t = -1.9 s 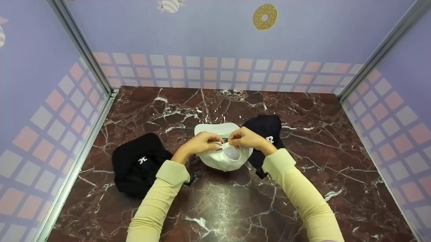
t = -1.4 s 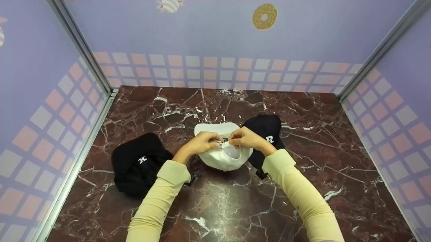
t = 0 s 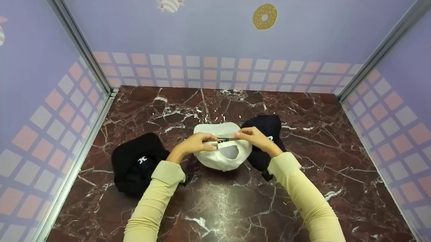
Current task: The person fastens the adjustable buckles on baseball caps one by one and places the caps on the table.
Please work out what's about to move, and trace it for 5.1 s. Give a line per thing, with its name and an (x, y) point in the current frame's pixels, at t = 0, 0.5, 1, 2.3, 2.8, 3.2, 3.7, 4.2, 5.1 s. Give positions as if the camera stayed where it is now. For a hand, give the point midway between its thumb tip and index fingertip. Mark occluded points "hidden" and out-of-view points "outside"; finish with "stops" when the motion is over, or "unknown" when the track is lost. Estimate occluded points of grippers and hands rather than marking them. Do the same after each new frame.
white COLORADO baseball cap: (222, 149) (219, 148) (219, 148) (219, 146) (218, 142) (217, 143) (216, 150) (214, 157) (215, 160)
navy baseball cap with letter R: (265, 136) (265, 136) (265, 136) (265, 136) (265, 136) (265, 136) (270, 143) (270, 143) (275, 141)
left hand: (215, 143) (206, 150) (195, 148) (191, 124) (188, 113) (187, 111) (186, 120) (186, 128) (187, 135)
right hand: (233, 134) (235, 139) (242, 142) (246, 133) (245, 127) (242, 127) (239, 131) (236, 134) (242, 135)

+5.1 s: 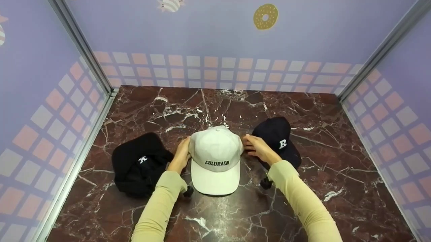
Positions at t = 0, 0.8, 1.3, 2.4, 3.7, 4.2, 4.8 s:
white COLORADO baseball cap: (215, 160) (216, 160) (216, 162) (217, 166) (218, 175) (216, 173) (214, 174)
left hand: (187, 135) (187, 136) (187, 137) (187, 142) (195, 140) (212, 135) (215, 140)
right hand: (242, 135) (221, 123) (209, 133) (213, 137) (216, 147) (217, 136) (221, 137)

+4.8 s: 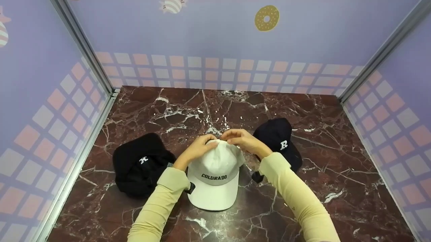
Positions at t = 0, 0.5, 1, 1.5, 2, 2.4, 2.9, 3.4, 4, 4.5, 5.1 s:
left hand: (215, 140) (214, 139) (214, 138) (214, 138) (213, 137) (212, 137) (202, 139) (193, 153) (199, 149) (198, 145) (193, 144)
right hand: (222, 138) (223, 147) (230, 150) (237, 146) (236, 146) (233, 142) (237, 146) (242, 153) (244, 150) (242, 144) (251, 142)

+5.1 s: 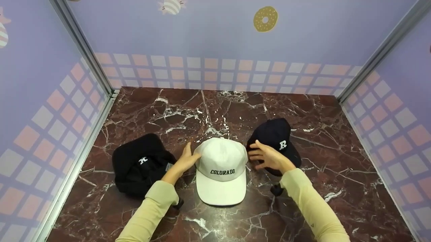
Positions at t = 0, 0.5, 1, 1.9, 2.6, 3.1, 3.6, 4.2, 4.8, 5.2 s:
white COLORADO baseball cap: (221, 171) (221, 170) (223, 162) (230, 150) (235, 143) stops
navy baseball cap with letter R: (275, 143) (275, 143) (275, 143) (279, 139) (284, 138) stops
left hand: (193, 145) (199, 153) (202, 147) (213, 138) (215, 132) (214, 130) (209, 122) (185, 114) (155, 120) (137, 126)
right hand: (250, 142) (245, 150) (245, 146) (249, 142) (249, 142) (250, 141) stops

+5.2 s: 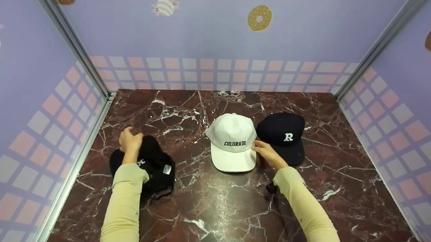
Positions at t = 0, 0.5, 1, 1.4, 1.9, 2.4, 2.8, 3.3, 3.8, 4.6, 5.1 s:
black baseball cap with white emblem: (143, 167) (143, 167) (145, 167) (155, 166) (170, 165) (181, 165) (180, 165) (180, 165) (187, 163) (199, 160) (205, 155)
left hand: (134, 128) (114, 142) (117, 149) (126, 145) (141, 137) (156, 133) (157, 131) (150, 149) unknown

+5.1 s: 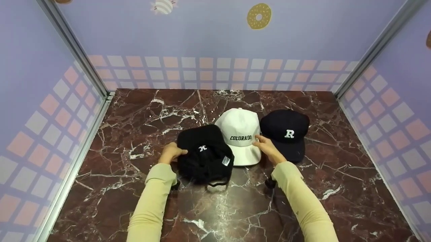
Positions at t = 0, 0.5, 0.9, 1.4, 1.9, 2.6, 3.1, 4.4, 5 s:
black baseball cap with white emblem: (205, 155) (208, 149) (209, 149) (209, 149) (209, 149) (209, 149) (209, 148) (214, 157) (214, 158)
left hand: (182, 147) (184, 141) (184, 136) (194, 135) (203, 160) (199, 161) (195, 152) (203, 145) (208, 148)
right hand: (252, 136) (252, 133) (251, 133) (243, 133) (233, 150) (224, 160) (227, 158) (233, 148) (225, 144)

